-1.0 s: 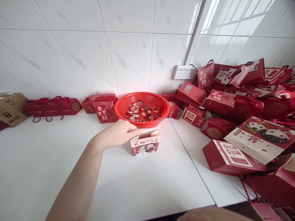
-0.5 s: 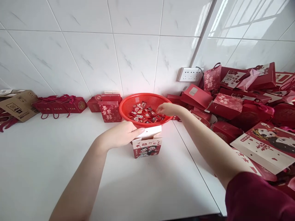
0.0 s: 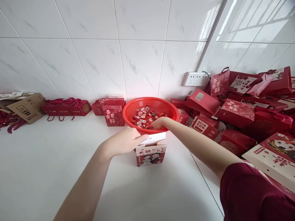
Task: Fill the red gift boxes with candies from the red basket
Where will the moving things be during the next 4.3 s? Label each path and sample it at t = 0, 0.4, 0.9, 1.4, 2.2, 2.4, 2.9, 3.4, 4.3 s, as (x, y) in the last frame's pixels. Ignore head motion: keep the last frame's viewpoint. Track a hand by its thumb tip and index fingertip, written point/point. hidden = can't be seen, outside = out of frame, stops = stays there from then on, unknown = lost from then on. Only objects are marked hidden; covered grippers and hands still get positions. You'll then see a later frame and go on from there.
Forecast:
gift box with cartoon bride in white and groom: (151, 152) (158, 155) (158, 165) (155, 158) (153, 158) (154, 153) (152, 151) (149, 158) (115, 126)
small red wrapped candy: hidden (174, 129) (171, 145) (168, 163) (149, 144) hidden hidden hidden hidden
left hand: (149, 135)/(143, 146) (154, 148)/(135, 160) (149, 156)/(135, 171) (151, 152)/(136, 168) (152, 136)/(150, 143) (150, 142)/(145, 144) (151, 140)/(149, 142) (141, 141)/(129, 146) (111, 117)/(113, 112)
right hand: (150, 131)/(151, 130) (167, 135)/(161, 135) (186, 187)/(176, 194) (176, 167)/(155, 165) (156, 141)/(153, 141) (158, 140)/(154, 132) (158, 137)/(157, 140) (151, 142)/(159, 147) (166, 134)/(170, 138)

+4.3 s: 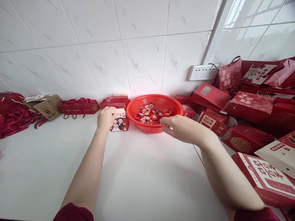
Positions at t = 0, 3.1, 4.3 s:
gift box with cartoon bride in white and groom: (118, 121) (111, 120) (111, 120)
gift box with two large cartoon faces: (280, 155) (228, 120) (152, 108)
left hand: (115, 113)/(117, 109) (139, 131)/(141, 127) (140, 116)/(150, 105)
right hand: (165, 127)/(169, 131) (274, 135)/(252, 113) (172, 120)/(163, 110)

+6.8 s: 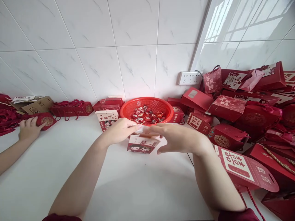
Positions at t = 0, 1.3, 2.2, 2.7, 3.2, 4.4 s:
gift box with two large cartoon faces: (143, 141) (149, 150) (150, 142) (147, 144) (146, 142) (150, 146)
left hand: (141, 125)/(129, 133) (144, 133)/(137, 138) (137, 131)/(152, 125) (142, 129)/(158, 125) (137, 132)/(155, 124) (145, 132)/(146, 135)

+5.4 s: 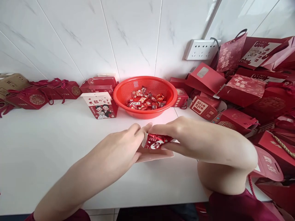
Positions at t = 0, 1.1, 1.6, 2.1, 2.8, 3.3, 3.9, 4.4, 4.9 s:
gift box with two large cartoon faces: (154, 151) (144, 151) (140, 133) (151, 141) (137, 127) (142, 135) (142, 135) (142, 135) (143, 130)
red snack packet with flower pattern: hidden hidden hidden hidden (134, 80) (130, 98) (137, 104) (141, 104) (152, 92)
left hand: (140, 149)/(137, 146) (135, 133)/(135, 135) (132, 120)/(142, 120) (148, 144)/(144, 137) (138, 110)/(132, 120) (129, 96)/(131, 101) (137, 109)/(140, 108) (140, 113)/(138, 112) (136, 108)/(133, 109)

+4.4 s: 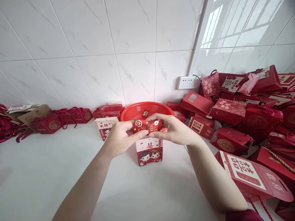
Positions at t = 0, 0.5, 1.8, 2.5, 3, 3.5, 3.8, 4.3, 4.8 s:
gift box with two large cartoon faces: (149, 151) (150, 148) (155, 162) (152, 158) (152, 154) (151, 150) (149, 148) (146, 147) (144, 147)
red snack packet with flower pattern: (147, 126) (155, 116) (157, 145) (153, 151) (152, 153) (152, 148) hidden hidden hidden
left hand: (147, 132)/(145, 131) (143, 129)/(140, 130) (139, 169)/(133, 178) (139, 165)/(131, 171) (140, 163)/(133, 172) (144, 152)/(144, 162) (147, 145)/(147, 124) (140, 137)/(141, 133) (136, 136)/(133, 142)
right hand: (151, 136)/(146, 124) (156, 122)/(161, 117) (162, 153)/(159, 152) (164, 148)/(165, 152) (161, 147)/(161, 153) (161, 145)/(155, 147) (161, 141)/(152, 126) (156, 135)/(156, 133) (151, 135)/(159, 140)

